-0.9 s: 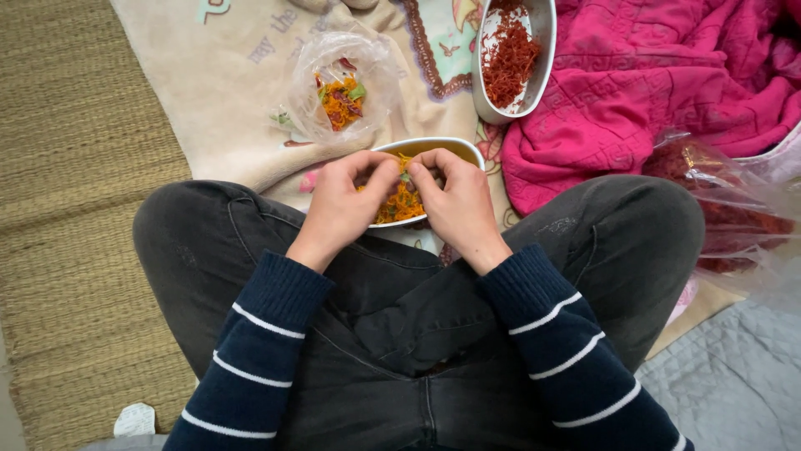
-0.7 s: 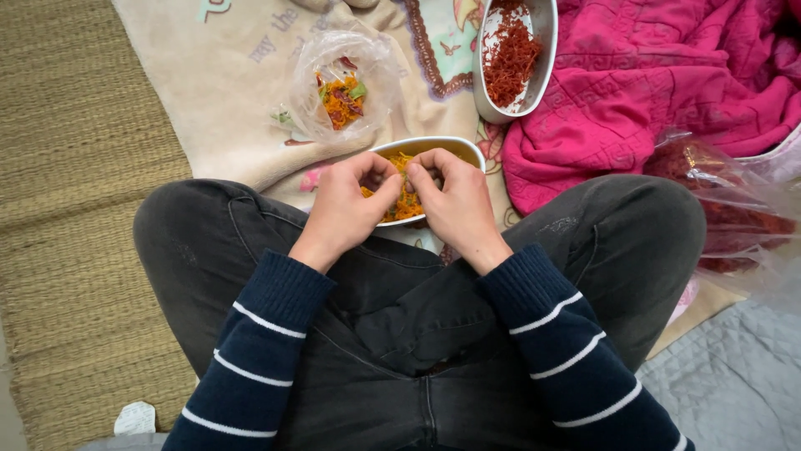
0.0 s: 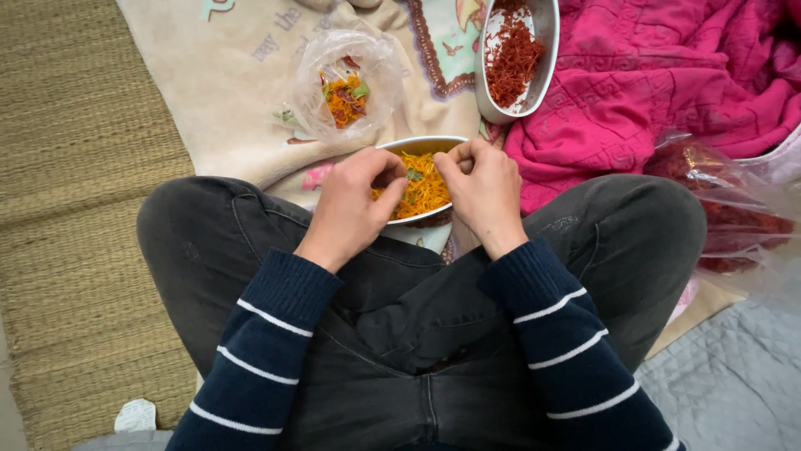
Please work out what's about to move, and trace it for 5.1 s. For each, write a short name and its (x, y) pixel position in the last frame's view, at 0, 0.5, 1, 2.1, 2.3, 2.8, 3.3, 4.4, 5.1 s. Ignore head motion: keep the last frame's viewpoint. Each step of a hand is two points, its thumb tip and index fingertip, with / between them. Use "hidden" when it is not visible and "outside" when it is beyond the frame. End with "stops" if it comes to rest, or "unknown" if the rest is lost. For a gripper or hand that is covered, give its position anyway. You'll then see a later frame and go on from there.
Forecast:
clump of orange and red food shreds: hidden hidden hidden hidden hidden hidden (349, 93) (384, 117) (429, 196)
left hand: (403, 182)/(406, 174) (386, 189)/(416, 151) (402, 200)/(430, 157) (332, 160)/(314, 120) (325, 156)/(313, 125) (329, 147)/(325, 120) (344, 150)/(335, 127) (350, 124)/(346, 103) (392, 178)/(400, 171)
right hand: (440, 163)/(447, 167) (465, 149)/(449, 148) (465, 144)/(437, 151) (399, 141)/(388, 121) (357, 116)/(336, 102) (341, 110)/(342, 114) (333, 104)/(344, 102) (384, 86)/(375, 103) (426, 171)/(414, 183)

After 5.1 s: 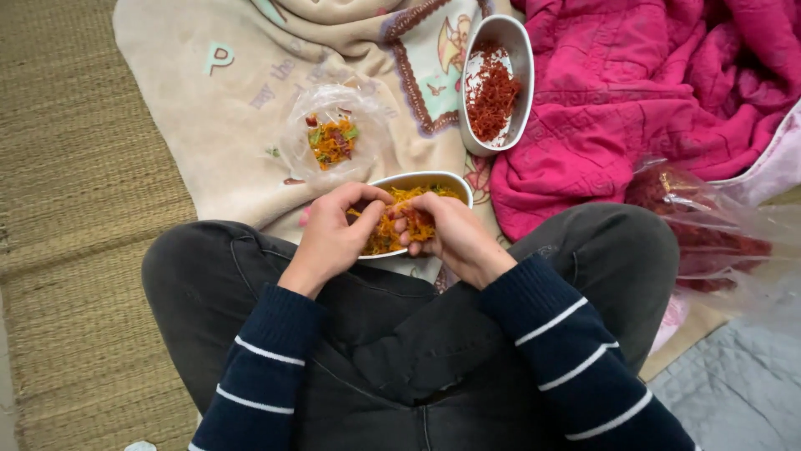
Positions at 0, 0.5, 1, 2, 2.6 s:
clump of orange and red food shreds: (417, 222) (420, 223) (424, 219) (435, 216) (426, 224)
left hand: (381, 206)/(388, 199) (387, 216)/(390, 205) (369, 204)/(385, 193) (390, 221)/(395, 216) (399, 218)/(399, 214)
right hand: (412, 198)/(402, 210) (418, 199)/(405, 211) (422, 198)/(401, 209) (436, 189)/(412, 200) (420, 194)/(410, 210)

